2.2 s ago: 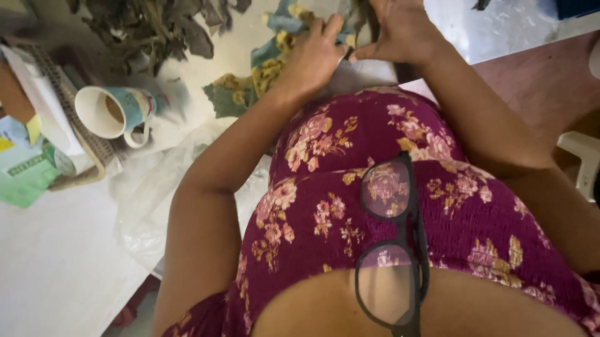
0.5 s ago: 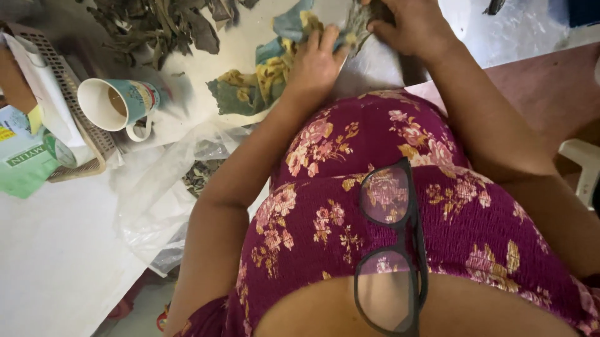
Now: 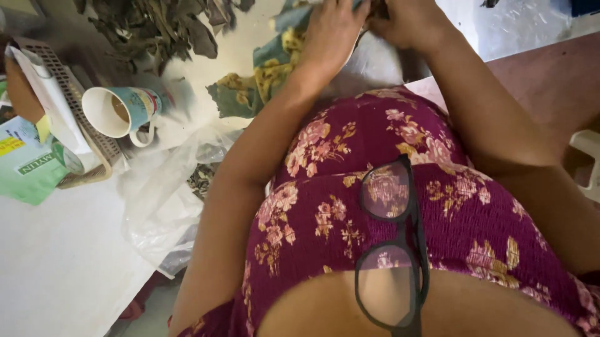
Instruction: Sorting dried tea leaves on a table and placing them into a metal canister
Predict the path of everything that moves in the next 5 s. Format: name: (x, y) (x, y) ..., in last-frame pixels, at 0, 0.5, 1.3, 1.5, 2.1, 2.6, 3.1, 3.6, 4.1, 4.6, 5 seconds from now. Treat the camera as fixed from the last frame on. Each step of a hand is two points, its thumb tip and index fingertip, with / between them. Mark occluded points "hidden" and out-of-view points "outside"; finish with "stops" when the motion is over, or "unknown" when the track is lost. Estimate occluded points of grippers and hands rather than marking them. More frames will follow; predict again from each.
blue-green and yellow cloth: (268, 66) (245, 86) (281, 70) (279, 73) (276, 75) (307, 61) (248, 94) (269, 82) (249, 81) (279, 76) (284, 73)
broad dried leaf: hidden hidden (362, 13) (369, 14) (374, 45) (361, 43) (353, 44) (375, 60) (341, 58) (370, 30) (384, 35)
left hand: (349, 25)/(361, 4) (303, 14)/outside (362, 62)/(380, 30) (369, 53)/(386, 38) (362, 28)/(359, 2) (300, 34)/outside (309, 21)/outside (351, 38)/(356, 15) (314, 52)/(322, 11) (382, 73)/(383, 65) (380, 66)/(385, 50)

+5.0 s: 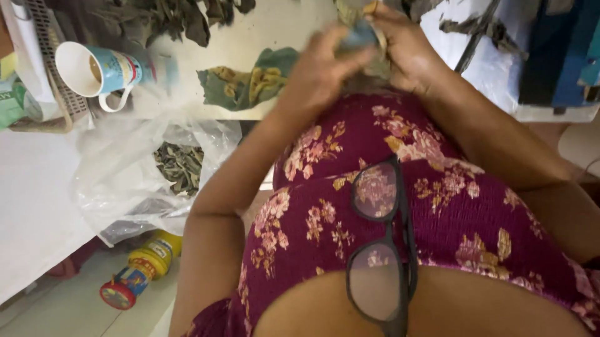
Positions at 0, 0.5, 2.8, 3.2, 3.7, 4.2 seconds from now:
blue-green and yellow cloth: (262, 79) (281, 71) (228, 172) (168, 176) stops
broad dried leaf: (367, 30) (382, 44) hidden hidden hidden hidden
left hand: (364, 63)/(368, 47) (359, 48)/(348, 37) (210, 96)/(213, 91) (210, 125)/(211, 126) unknown
right hand: (363, 23)/(361, 21) (372, 13)/(365, 19) (381, 37)/(386, 28) (355, 41)/(376, 29) (367, 23)/(389, 17) (365, 22)/(387, 12)

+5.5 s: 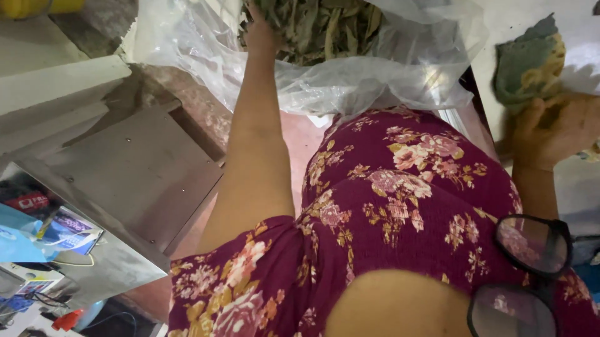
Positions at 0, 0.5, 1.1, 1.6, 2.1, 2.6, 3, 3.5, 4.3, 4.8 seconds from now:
left hand: (280, 33)/(249, 1) (248, 22)/outside outside (253, 4)/outside (291, 26)/outside (259, 12)/outside (262, 16)/(262, 0) (255, 17)/(253, 14) (322, 23)/(323, 15) (286, 20)/(284, 3)
right hand: (537, 98)/(548, 107) (539, 101)/(549, 106) (542, 99)/(555, 110) (539, 100)/(549, 106) (543, 99)/(549, 110) (548, 103)/(552, 114) (550, 98)/(550, 112) (548, 94)/(552, 111) (558, 91)/(563, 101) (556, 87)/(559, 104)

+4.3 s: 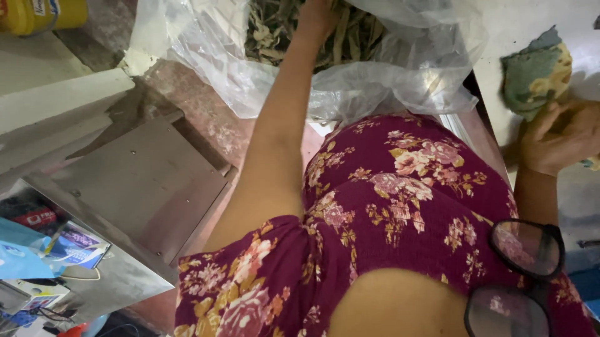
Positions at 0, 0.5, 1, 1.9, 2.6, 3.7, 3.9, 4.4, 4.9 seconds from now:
blue-green and yellow cloth: (537, 77) (537, 77) (537, 77) (537, 77) (537, 77) (537, 77) (537, 77) (537, 77) (430, 72)
handful of dried leaves: hidden hidden hidden hidden hidden (321, 35) (314, 11) (353, 19) outside
left hand: (326, 31)/(326, 23) (291, 27)/(290, 11) (282, 20)/outside (294, 14)/outside (290, 46)/(293, 43) (304, 46)/(307, 41) (306, 32)/(298, 24) (349, 30)/(338, 12) (479, 84)/(506, 64)
right hand: (556, 100)/(561, 110) (554, 97)/(557, 114) (550, 107)/(554, 122) (553, 106)/(556, 116) (557, 103)/(557, 117) (568, 113)/(567, 121) (590, 123)/(581, 124) (557, 103)/(552, 113) (520, 140)/(512, 141)

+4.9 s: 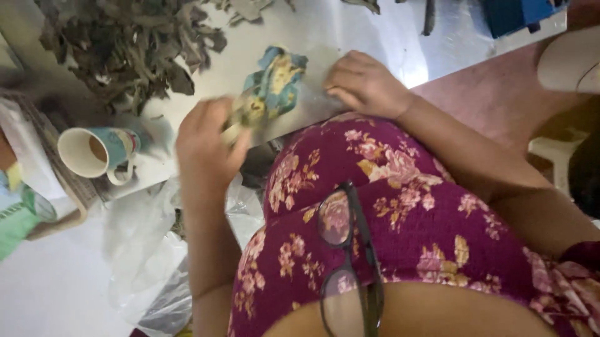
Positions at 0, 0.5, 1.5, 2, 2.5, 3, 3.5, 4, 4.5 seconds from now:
blue-green and yellow cloth: (270, 88) (236, 133) (261, 108) (244, 121) (230, 146) (260, 123) (243, 127) stops
handful of dried leaves: (246, 9) (246, 9) (305, 49) (327, 63) (337, 71) (361, 54) (361, 54) hidden hidden
curled dried leaf: hidden hidden hidden hidden hidden (292, 96) (281, 87) (286, 86) (287, 80)
left hand: (243, 123)/(234, 104) (303, 89)/(306, 51) (251, 98)/(246, 100) (199, 137)/(209, 128) (202, 148)/(211, 163) (224, 112)/(233, 111) (276, 108)/(278, 90) (277, 105)/(283, 89) (282, 94)/(270, 97)
right hand: (328, 91)/(330, 92) (362, 80)/(360, 79) unknown

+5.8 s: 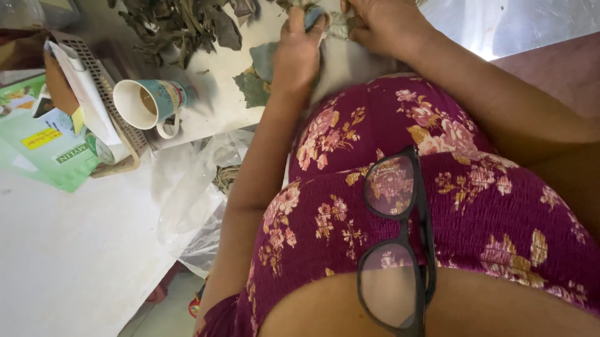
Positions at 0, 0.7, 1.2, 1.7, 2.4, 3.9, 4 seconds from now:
blue-green and yellow cloth: (264, 67) (262, 69) (292, 61) (298, 72) (295, 70) (271, 73) (270, 71)
left hand: (323, 18)/(310, 17) (316, 45)/(309, 27) (274, 43)/(284, 31) (302, 60)/(298, 48) (310, 56)/(311, 43) (339, 58)/(337, 47) (344, 56)/(342, 46)
right hand: (356, 32)/(350, 15) (350, 35)/(326, 15) (346, 29)/(333, 15) (325, 16)/(327, 17) (365, 48)/(366, 29) (357, 42)/(349, 36) (357, 38)/(350, 36)

